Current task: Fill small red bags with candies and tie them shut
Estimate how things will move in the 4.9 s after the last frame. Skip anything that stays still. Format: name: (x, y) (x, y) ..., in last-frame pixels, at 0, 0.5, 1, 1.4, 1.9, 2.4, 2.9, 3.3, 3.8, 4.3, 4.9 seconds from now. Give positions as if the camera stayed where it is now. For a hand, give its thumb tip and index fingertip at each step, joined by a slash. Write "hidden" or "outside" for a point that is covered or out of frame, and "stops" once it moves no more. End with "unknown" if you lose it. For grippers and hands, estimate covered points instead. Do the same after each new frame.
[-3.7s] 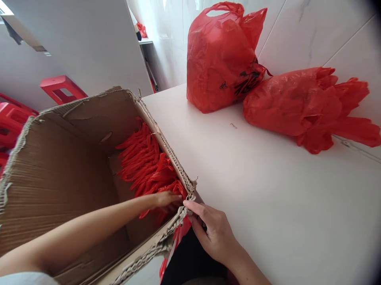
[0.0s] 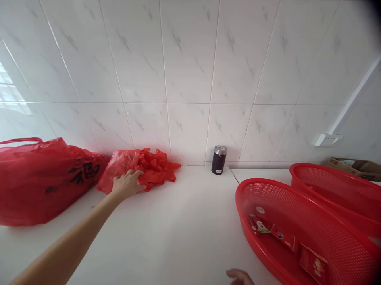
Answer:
stuffed medium red plastic bag: (122, 168) (140, 193) (136, 181) (124, 171) stops
bunch of empty red bags: (160, 166) (168, 178) (196, 178) (195, 183) (202, 170) (195, 168) (188, 170) stops
small red plastic bag: hidden hidden hidden hidden hidden hidden (193, 207) (162, 236) (134, 231) (181, 240) (171, 266)
small red plastic bag: hidden hidden hidden hidden hidden hidden hidden (189, 198) (194, 195) (198, 198) (198, 198)
left hand: (144, 180)/(140, 170) (142, 185)/(138, 172) (131, 176)/(123, 166) (164, 187)/(162, 176) (194, 205)/(196, 198) (211, 230)/(217, 212) (192, 210)/(194, 195) unknown

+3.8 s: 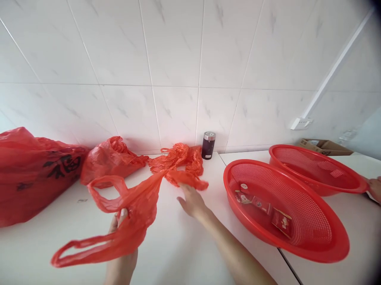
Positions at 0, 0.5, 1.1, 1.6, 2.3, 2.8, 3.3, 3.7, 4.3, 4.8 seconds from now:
small red plastic bag: (128, 218) (175, 220) (168, 241) (179, 260) (176, 245) (204, 270) (202, 250) (206, 245) (209, 245) (205, 245)
small red wrapped candies: (243, 196) (243, 196) (243, 196) (243, 196) (243, 196) (243, 196) (244, 189) (245, 183) (208, 234) (208, 234)
flat red snack packets: (274, 216) (274, 216) (274, 216) (274, 216) (274, 216) (274, 216) (274, 216) (274, 216) (271, 212) (261, 205)
left hand: (125, 211)/(129, 204) (157, 213)/(160, 214) (185, 236)/(168, 219) (153, 232)/(152, 225) (172, 231)/(176, 228) (171, 273)/(174, 246) (173, 254)/(172, 222) (184, 248)/(177, 216) (184, 249)/(182, 217) unknown
right hand: (176, 201)/(173, 192) (184, 217)/(184, 214) (181, 205)/(184, 193) (201, 215)/(192, 208) (208, 264)/(188, 237) (239, 192)/(233, 178) unknown

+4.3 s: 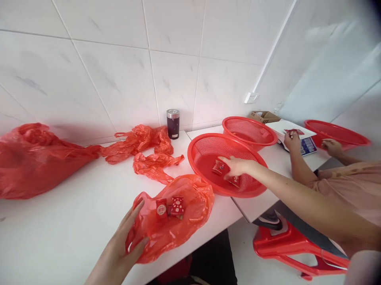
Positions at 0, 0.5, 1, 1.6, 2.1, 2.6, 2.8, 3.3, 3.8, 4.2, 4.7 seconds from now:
small red plastic bag: (173, 216) (168, 218) (164, 220) (146, 223) (141, 234) (119, 211) (127, 202) (97, 233) (95, 226) (76, 227) (112, 225)
flat red snack packets: (226, 173) (219, 170) hidden hidden hidden hidden hidden hidden hidden hidden hidden
right hand: (225, 181)/(218, 157) (222, 176)/(216, 170) (184, 209)/(166, 202) (204, 160)/(198, 164) (176, 195)/(174, 194) (193, 158)/(187, 166) (192, 146)/(180, 145) (166, 134)/(160, 127) (110, 155)/(105, 151) (126, 163)/(119, 150) (137, 172)/(147, 181)

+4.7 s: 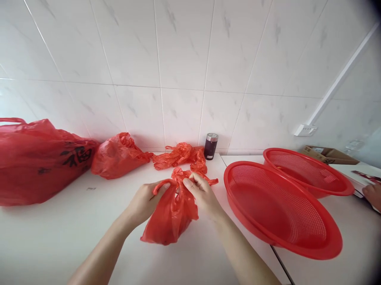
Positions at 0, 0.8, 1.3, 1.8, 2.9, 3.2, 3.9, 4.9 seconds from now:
small red plastic bag: (170, 214) (174, 209) (178, 206) (176, 211) (180, 218) (155, 219) (43, 224) (43, 224)
small red plastic bag: (193, 175) (193, 175) (193, 175) (193, 175) (193, 175) (193, 175) (193, 175) (176, 195)
left hand: (166, 186)/(172, 191) (164, 194)/(167, 194) (170, 190)/(171, 191) (159, 205)/(166, 199) (175, 211)/(176, 206) unknown
right hand: (187, 180)/(191, 190) (190, 195)/(192, 198) (192, 200)/(191, 198) (191, 199)/(191, 200) (195, 197)/(193, 199) (191, 196)/(193, 194) (191, 202)/(187, 200) (209, 198)/(200, 187)

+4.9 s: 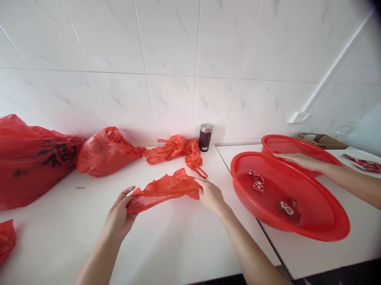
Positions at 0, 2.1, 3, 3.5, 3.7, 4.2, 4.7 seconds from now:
small red plastic bag: (167, 191) hidden (187, 249) (178, 247) (154, 238) (164, 230) (159, 227)
red dotted wrapped candies: (257, 181) (245, 191) (206, 209) (176, 222) (178, 213) (182, 217) (182, 217)
red and gold wrapped candies: (289, 210) (289, 210) (289, 210) (289, 210) (289, 210) (244, 219) (224, 189)
right hand: (203, 190)/(195, 179) (245, 198)/(241, 181) (177, 227)/(168, 228) (183, 226)/(180, 228) (181, 227)/(175, 219) (244, 226)/(237, 202) (226, 197)/(221, 192)

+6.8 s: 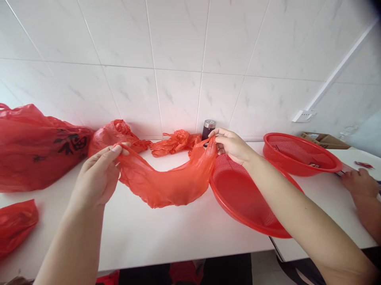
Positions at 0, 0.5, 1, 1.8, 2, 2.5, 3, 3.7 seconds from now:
small red plastic bag: (170, 180) (162, 190) (140, 186) (155, 194) (159, 195) (166, 197) (165, 206) (164, 210)
left hand: (118, 147)/(124, 154) (173, 162)/(173, 165) (130, 157)/(139, 159) (161, 162)/(168, 166) (159, 158)/(165, 168) (166, 183)/(170, 184) (162, 182)/(168, 173) (150, 187)/(158, 181)
right hand: (213, 141)/(210, 137) (159, 145)/(148, 135) (159, 193)/(160, 189) (170, 166)/(168, 156) (175, 158)/(174, 162) (173, 167)/(168, 164) (175, 173)/(175, 173) (174, 173)/(169, 177)

